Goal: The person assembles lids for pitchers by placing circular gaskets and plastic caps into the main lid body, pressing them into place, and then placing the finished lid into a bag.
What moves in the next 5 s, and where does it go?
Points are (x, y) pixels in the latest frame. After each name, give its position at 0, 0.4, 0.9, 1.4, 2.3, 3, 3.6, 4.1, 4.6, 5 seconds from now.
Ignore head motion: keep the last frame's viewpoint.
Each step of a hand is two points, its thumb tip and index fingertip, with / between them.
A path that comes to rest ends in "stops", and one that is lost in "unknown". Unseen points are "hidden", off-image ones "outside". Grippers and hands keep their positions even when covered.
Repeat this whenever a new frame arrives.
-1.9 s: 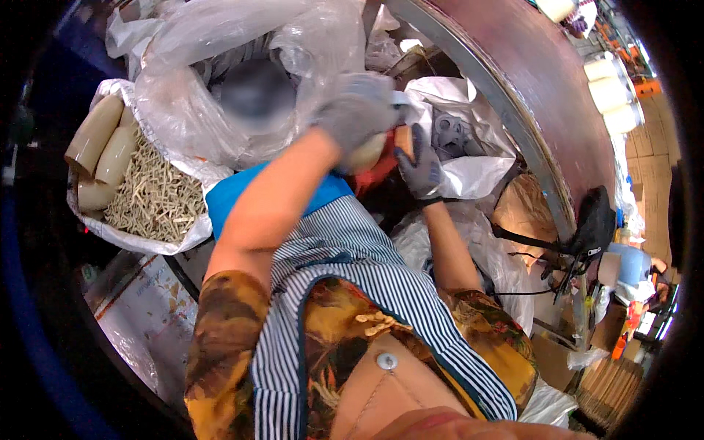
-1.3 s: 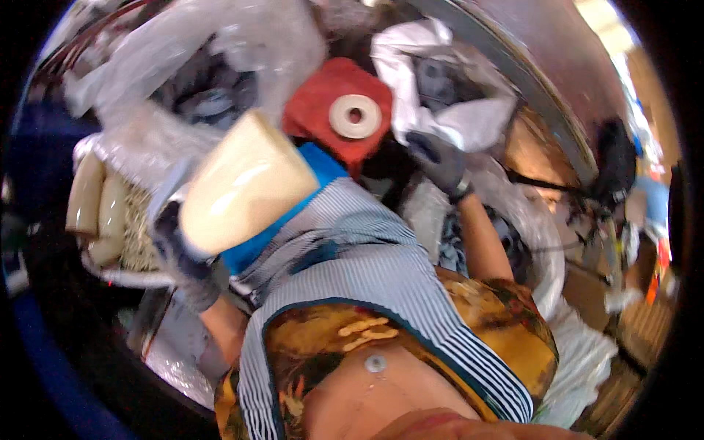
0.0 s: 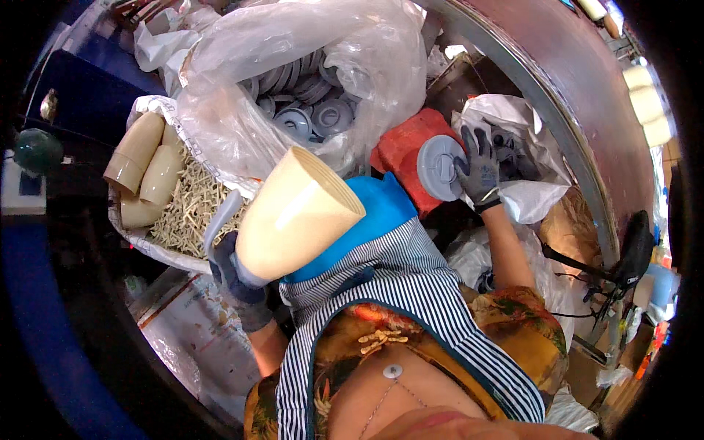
cream pitcher with grey handled top: (290, 220) (300, 254) (313, 273) (358, 298) hidden hidden hidden hidden hidden hidden
round grey pitcher base: (442, 167) (431, 172) (384, 242) hidden hidden hidden hidden hidden hidden hidden
grey pitcher top with handle: hidden hidden hidden hidden hidden hidden hidden hidden (439, 191) (479, 168)
left hand: (242, 252)/(234, 241) (232, 289)/(237, 274) (231, 281)/(244, 265) (338, 367)/(347, 354) (301, 181)/(286, 162) (294, 185)/(278, 172) (282, 192)/(269, 181) (319, 188)/(310, 171) (428, 187)/(429, 162) (374, 187)/(380, 166)
right hand: (456, 162)/(461, 133) (434, 187)/(426, 157) (392, 259)/(372, 207) (376, 237)/(362, 220) (604, 213)/(613, 193) (474, 261)/(483, 250) (477, 271)/(485, 257) (487, 275)/(494, 264) (471, 212)/(461, 194) (473, 232)/(489, 206)

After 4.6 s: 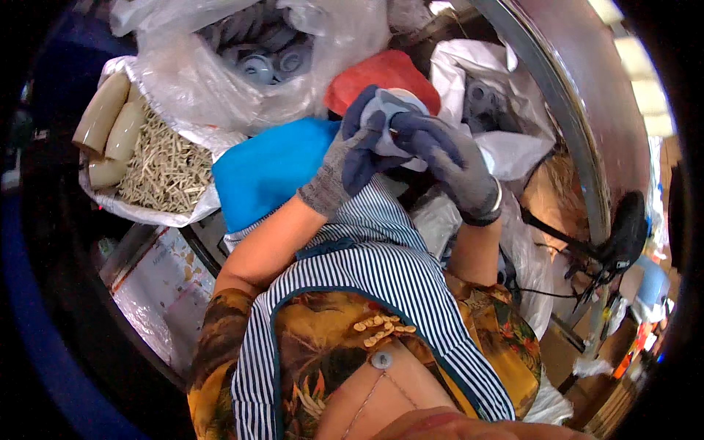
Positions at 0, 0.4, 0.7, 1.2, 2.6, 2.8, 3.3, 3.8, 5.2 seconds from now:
grey pitcher top with handle: (394, 125) (441, 110) (461, 131) (403, 93) (401, 117) stops
cream pitcher body: hidden hidden hidden hidden (174, 244) (171, 226) (153, 266) (201, 226) (262, 234)
left hand: (376, 117)/(386, 95) (316, 118)/(330, 100) (230, 147)/(203, 130) (233, 153)/(216, 143) (177, 254)/(185, 278) (166, 227)/(175, 249) (179, 276)/(151, 283) (253, 274)/(212, 245) (218, 186)/(237, 147)
right hand: (428, 149)/(418, 128) (436, 179)/(458, 152) (458, 168)/(468, 162) (419, 115)/(450, 100) (284, 114)/(275, 92) (299, 120)/(291, 98) (252, 199)/(230, 147) (255, 262)/(225, 180) (300, 246)/(278, 147)

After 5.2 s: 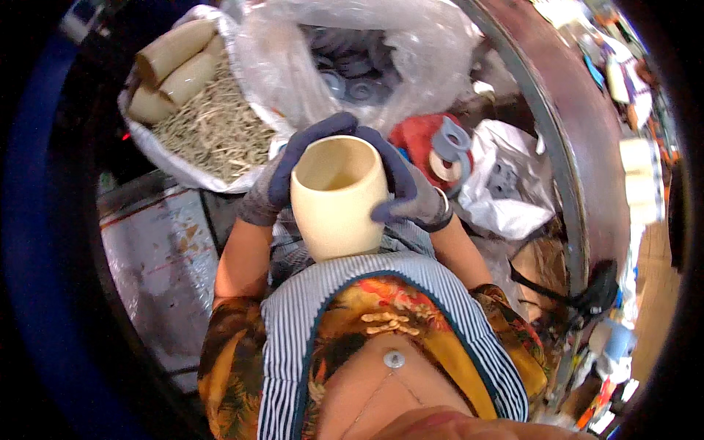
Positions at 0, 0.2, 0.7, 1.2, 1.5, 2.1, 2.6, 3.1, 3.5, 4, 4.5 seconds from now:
beige tape roll: (445, 164) (445, 164) (445, 164) (445, 164) (445, 164) (445, 164) (455, 156) (576, 142) (483, 82) (475, 160) hidden
grey pitcher top with handle: (452, 143) (443, 138) (362, 135) (358, 140) (359, 141) (363, 149) (416, 69) (460, 119) (463, 125) (336, 138) (194, 175)
cream pitcher body: (339, 198) (341, 209) (351, 212) (352, 211) (352, 212) (356, 213) (418, 135) (439, 153) (443, 154) (432, 124) (232, 135)
left hand: (322, 141)/(339, 122) (327, 159)/(342, 148) (314, 136)/(348, 147) (314, 137)/(347, 146) (319, 137)/(348, 146) (343, 178)/(362, 155) (413, 107)/(395, 62) (454, 147)/(455, 96) (453, 150)/(457, 97) (496, 133)/(478, 117) (178, 160)/(178, 158)
right hand: (373, 216)/(372, 136) (436, 162)/(464, 143) (405, 128)/(393, 129) (394, 129)/(385, 131) (392, 132)/(384, 132) (393, 146)/(390, 134) (455, 165)/(464, 149) (568, 140)/(582, 121) (488, 72)/(493, 57) (475, 158)/(486, 147) (360, 89)/(359, 73)

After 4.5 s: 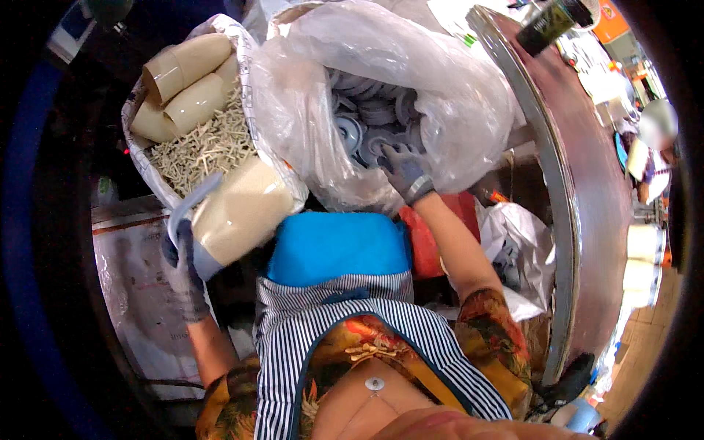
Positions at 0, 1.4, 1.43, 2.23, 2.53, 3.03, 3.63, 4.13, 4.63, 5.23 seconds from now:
grey pitcher top with handle: (198, 251) (275, 301) (273, 305) (347, 369) (553, 309) hidden hidden hidden hidden hidden
cream pitcher body: (242, 209) (359, 297) (358, 300) (392, 353) (500, 355) hidden hidden hidden hidden hidden
round grey pitcher base: (385, 152) (432, 279) (430, 283) hidden hidden hidden hidden hidden hidden hidden
clear plastic bag of grey handled tops: (480, 380) (480, 380) (480, 380) (480, 380) (480, 380) (480, 380) (480, 380) (480, 380) (480, 380) (493, 365)
left hand: (182, 227)/(183, 219) (284, 284)/(283, 268) (286, 285)/(284, 270) (355, 379)/(367, 352) (478, 367)/(562, 328) (340, 193)/(338, 178) (341, 177)/(335, 165) (343, 175)/(337, 164) (338, 175)/(333, 165) (341, 180)/(336, 172)
right hand: (387, 166)/(389, 146) (436, 281)/(446, 249) (434, 286)/(444, 255) (436, 275)/(424, 257) (503, 349)/(538, 328) (602, 299)/(613, 293) (416, 355)/(421, 359) (402, 367)/(414, 370) (420, 363)/(428, 361) (403, 349)/(413, 353)

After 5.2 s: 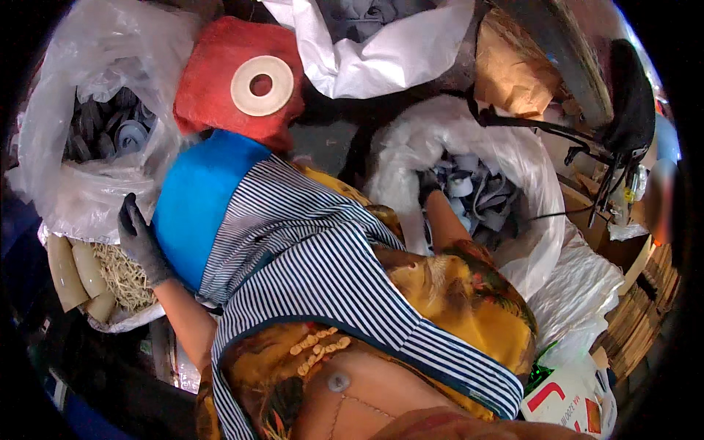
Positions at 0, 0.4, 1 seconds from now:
clear plastic bag of grey handled tops: (470, 196) (472, 180) (475, 170)
right hand: (406, 171)/(422, 163) (475, 157)/(500, 153) (447, 185)/(472, 169)

